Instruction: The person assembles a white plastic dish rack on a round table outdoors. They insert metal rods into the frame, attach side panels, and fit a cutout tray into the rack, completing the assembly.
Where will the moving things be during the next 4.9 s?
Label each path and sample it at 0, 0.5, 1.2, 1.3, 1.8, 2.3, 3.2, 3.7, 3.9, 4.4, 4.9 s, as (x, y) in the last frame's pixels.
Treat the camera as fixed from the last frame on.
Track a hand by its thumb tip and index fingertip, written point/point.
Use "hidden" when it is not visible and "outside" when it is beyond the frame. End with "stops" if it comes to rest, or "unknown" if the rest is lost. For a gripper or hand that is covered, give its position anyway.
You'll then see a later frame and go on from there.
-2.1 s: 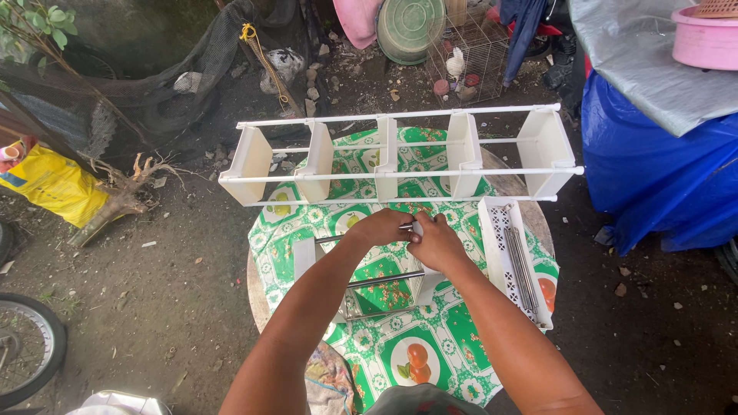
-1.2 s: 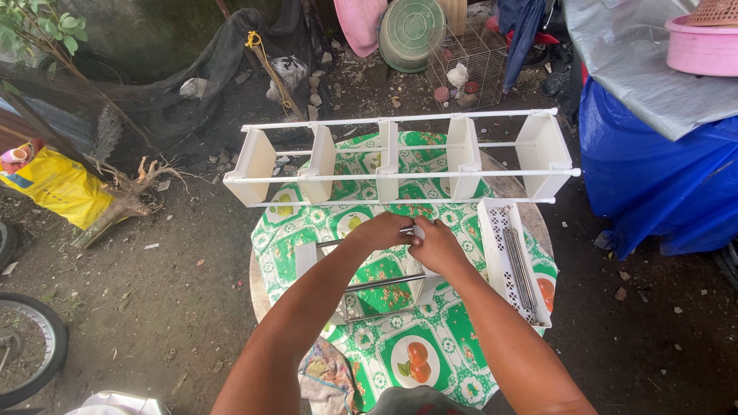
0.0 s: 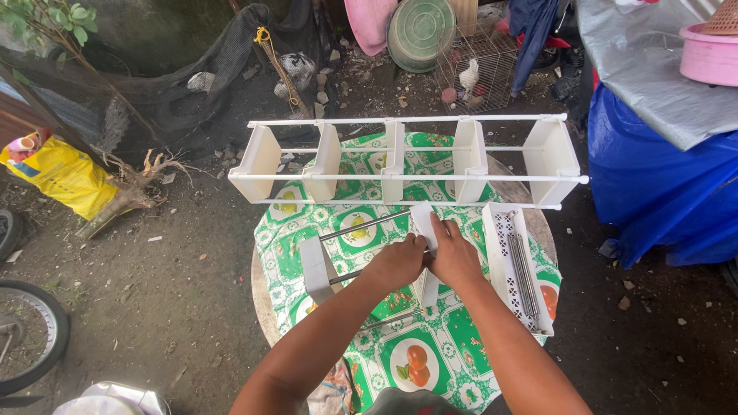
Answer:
small white two-tier rack with metal rods: (371, 261) (372, 262) (372, 264) (375, 261) (378, 260) (376, 261) (376, 262) (382, 257) (386, 252) (431, 266) (420, 269)
left hand: (424, 265)/(415, 248) (423, 274)/(416, 261) (424, 280)/(415, 263) (421, 277)/(415, 263) (426, 266)/(420, 259) (423, 270)/(416, 260) (422, 274)/(415, 263) (429, 261)/(424, 255) (431, 251)/(425, 246) (427, 220)/(434, 218) (420, 252)/(417, 237)
right hand: (425, 260)/(436, 214) (429, 270)/(433, 213) (424, 272)/(415, 228) (425, 273)/(422, 227) (436, 266)/(438, 228) (430, 269)/(427, 231) (429, 269)/(427, 232) (430, 264)/(438, 233) (432, 254)/(443, 220) (442, 220)/(444, 196) (447, 223)/(439, 230)

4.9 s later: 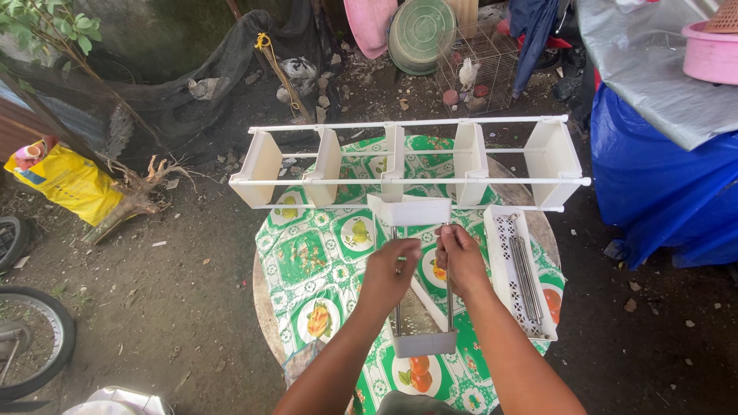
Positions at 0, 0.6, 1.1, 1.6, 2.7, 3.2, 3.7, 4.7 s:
small white two-tier rack with metal rods: (417, 274) (416, 275) (416, 279) (420, 284) (409, 276) (458, 248) (453, 266) (443, 262)
left hand: (418, 257)/(415, 242) (393, 225)/(404, 234) (392, 223)/(399, 243) (426, 257)/(416, 265) (404, 213)/(386, 229) (386, 242)/(377, 249) (397, 262)/(401, 260) (391, 264)/(395, 265)
right hand: (445, 228)/(437, 234) (430, 223)/(443, 223) (439, 218)/(434, 238) (439, 227)/(452, 241) (404, 232)/(424, 238) (399, 238)/(404, 225) (409, 269)/(413, 258) (392, 243)/(412, 254)

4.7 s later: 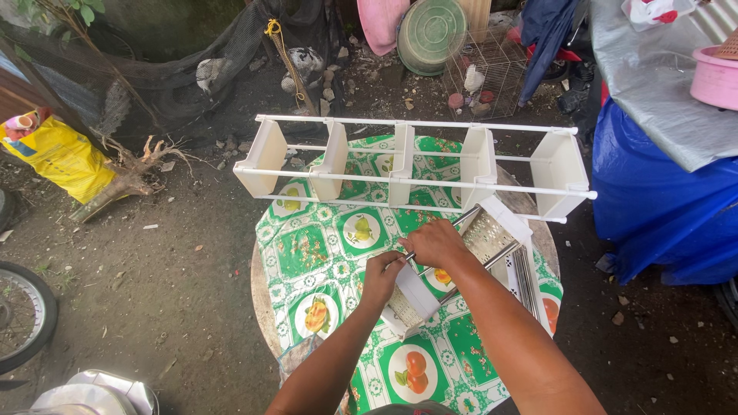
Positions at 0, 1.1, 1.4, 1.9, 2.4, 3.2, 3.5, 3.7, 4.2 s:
small white two-tier rack with metal rods: (453, 263) (469, 256) (455, 252) (446, 250) (448, 254) (458, 258) (481, 245) (441, 256) (384, 308)
left hand: (401, 261)/(404, 262) (406, 241)/(415, 242) (405, 239)/(402, 219) (434, 278)/(435, 261) (442, 280)/(438, 264) (447, 284)/(442, 271) (427, 268)/(423, 249) (418, 248)/(420, 240) (427, 284)/(424, 285)
right hand: (403, 240)/(422, 252) (434, 243)/(437, 232) (438, 243)/(447, 254) (438, 236)/(447, 245) (442, 243)/(451, 248) (450, 250)/(458, 256) (450, 226)/(460, 243) (425, 240)/(421, 238) (436, 292)/(438, 271)

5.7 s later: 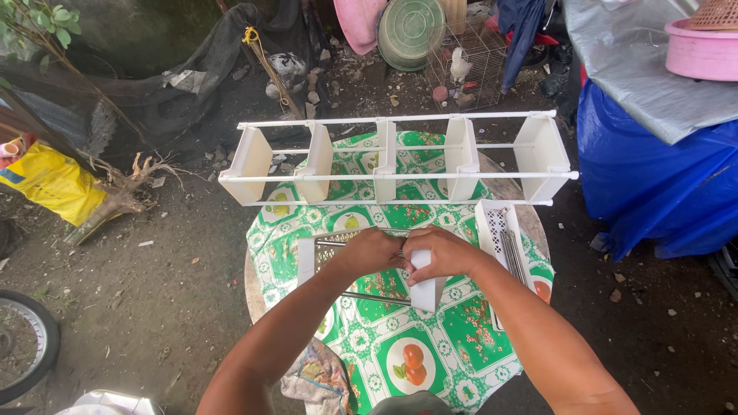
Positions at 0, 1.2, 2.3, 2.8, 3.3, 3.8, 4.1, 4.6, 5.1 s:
small white two-tier rack with metal rods: (371, 270) (378, 268) (442, 271) (435, 285) (443, 284) (447, 284) (431, 283) (436, 283) (380, 276)
left hand: (407, 269)/(398, 255) (408, 274)/(401, 260) (439, 221)/(435, 215) (431, 225)/(428, 229) (442, 226)/(439, 227) (451, 229)/(446, 231) (433, 216)/(432, 230) (433, 217)/(432, 228) (423, 233)/(416, 238)
right hand: (413, 285)/(412, 265) (411, 265)/(424, 239) (438, 207)/(430, 175) (425, 218)/(421, 199) (434, 218)/(432, 196) (442, 219)/(441, 198) (437, 226)/(441, 200) (437, 220)/(442, 202) (424, 253)/(430, 220)

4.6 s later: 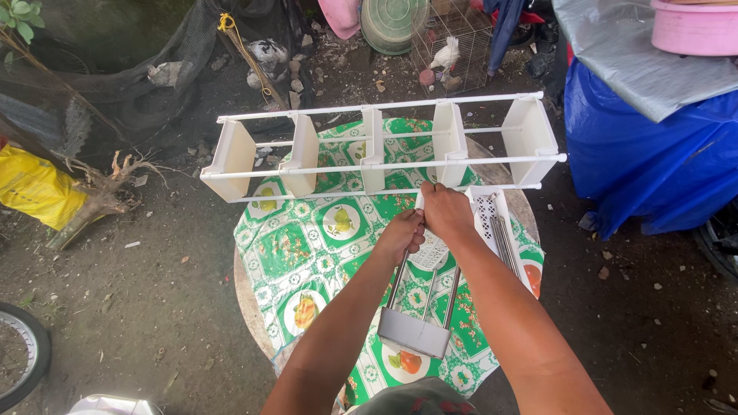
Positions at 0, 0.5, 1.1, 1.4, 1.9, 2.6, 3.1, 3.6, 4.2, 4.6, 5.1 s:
small white two-tier rack with metal rods: (427, 277) (370, 272) (355, 271) (356, 259) (358, 260) (361, 257) (359, 256) (360, 256) (356, 250) (368, 248) (365, 243)
left hand: (422, 210)/(421, 221) (412, 227)/(406, 231) (407, 256)/(398, 252) (407, 234)/(384, 244) (398, 221)/(381, 231) (401, 224)/(382, 235) (400, 225)/(381, 236) (397, 226)/(377, 237) (406, 212)/(390, 222) (418, 221)/(410, 204) (385, 232)/(368, 242)
right hand: (426, 213)/(431, 195) (413, 248)/(419, 214) (406, 265)/(408, 259) (401, 253)/(400, 243) (400, 239)/(400, 239) (409, 238)/(405, 238) (407, 240)/(407, 243) (406, 242)/(403, 245) (415, 238)/(423, 221) (404, 266)/(406, 256) (391, 274)/(393, 248)

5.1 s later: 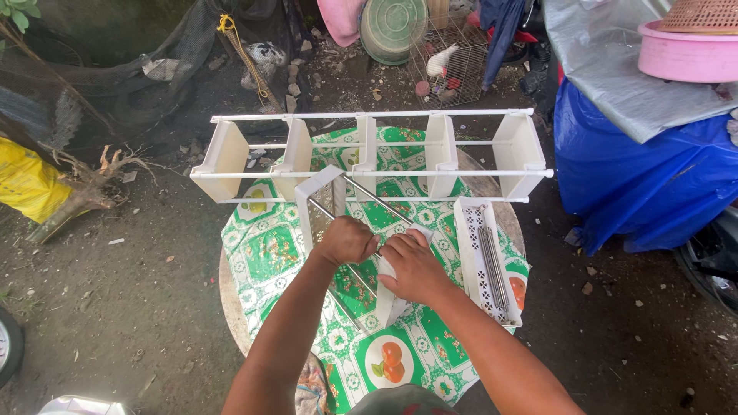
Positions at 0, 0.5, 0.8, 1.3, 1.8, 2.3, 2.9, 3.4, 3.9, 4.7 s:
small white two-tier rack with metal rods: (357, 247) (360, 243) (357, 248) (362, 240) (402, 277) (400, 273) (402, 272) (350, 244) (366, 226) (362, 182)
left hand: (378, 237)/(361, 246) (362, 231)/(351, 236) (363, 236)/(353, 239) (412, 242)/(405, 234) (417, 219)/(407, 222) (406, 216)/(402, 221) (405, 217)/(397, 218) (390, 248)/(394, 246) (325, 218)/(339, 227) (335, 177)/(365, 178)
right hand: (382, 279)/(385, 253) (366, 269)/(369, 249) (366, 276)/(368, 254) (416, 237)/(435, 206) (419, 220)/(431, 194) (408, 215)/(415, 189) (408, 214)/(413, 188) (401, 250)/(404, 223) (396, 264)/(405, 246) (492, 243)/(445, 218)

